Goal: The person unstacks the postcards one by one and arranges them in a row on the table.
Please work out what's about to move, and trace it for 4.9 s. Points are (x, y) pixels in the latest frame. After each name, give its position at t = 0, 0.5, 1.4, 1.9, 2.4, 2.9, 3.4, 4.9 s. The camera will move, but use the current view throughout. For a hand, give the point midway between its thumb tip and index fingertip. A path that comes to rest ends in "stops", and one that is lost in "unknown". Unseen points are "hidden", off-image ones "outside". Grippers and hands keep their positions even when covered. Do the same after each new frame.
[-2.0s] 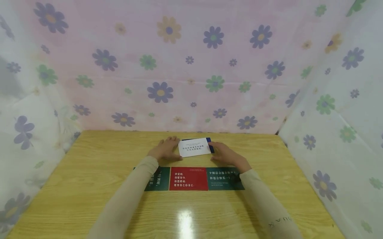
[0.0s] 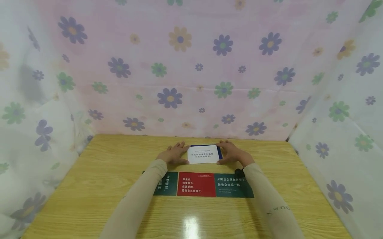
white postcard: (203, 155) (203, 153) (204, 153) (205, 156) (206, 163) (210, 173) (218, 184) (256, 189)
left hand: (185, 154) (185, 154) (187, 155) (186, 157) (187, 162) (191, 170) (197, 180) (236, 188)
right hand: (212, 154) (212, 152) (215, 152) (216, 156) (219, 163) (223, 175) (231, 185) (268, 190)

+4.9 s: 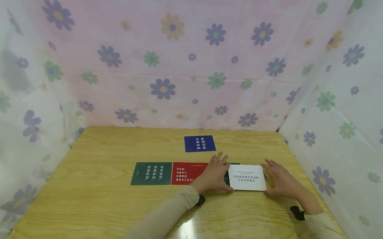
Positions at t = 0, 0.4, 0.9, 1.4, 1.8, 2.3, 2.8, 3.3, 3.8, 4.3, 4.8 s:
white postcard: (247, 177) (256, 176) (261, 173) stops
left hand: (228, 177) (237, 178) (242, 176) (242, 174) (242, 175) (244, 172) (231, 171) (203, 161) (185, 150) (182, 150) (177, 145)
right hand: (258, 179) (266, 177) (270, 174) (271, 173) (271, 173) (270, 172) (254, 169) (233, 170) (217, 158) (208, 151) (206, 148)

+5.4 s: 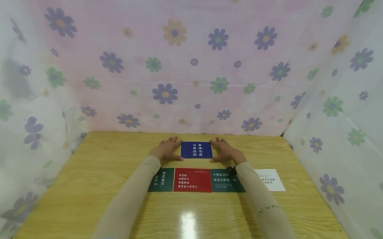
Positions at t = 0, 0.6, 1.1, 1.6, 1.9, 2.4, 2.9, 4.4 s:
blue postcard: (196, 150) (196, 151) (196, 151) (197, 152) (197, 152) (195, 149) (191, 153) (158, 175)
left hand: (179, 149) (179, 150) (179, 150) (180, 151) (180, 150) (178, 150) (173, 153) (138, 176)
right hand: (206, 150) (205, 152) (205, 152) (206, 152) (206, 152) (206, 150) (202, 153) (172, 173)

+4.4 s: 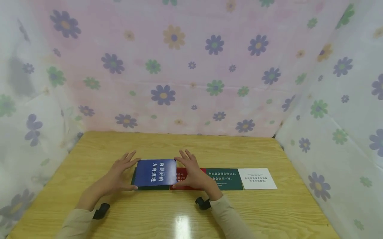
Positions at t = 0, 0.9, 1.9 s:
blue postcard: (156, 173) (130, 177) (110, 179)
left hand: (136, 174) (109, 178) (91, 177)
right hand: (169, 172) (143, 176) (124, 178)

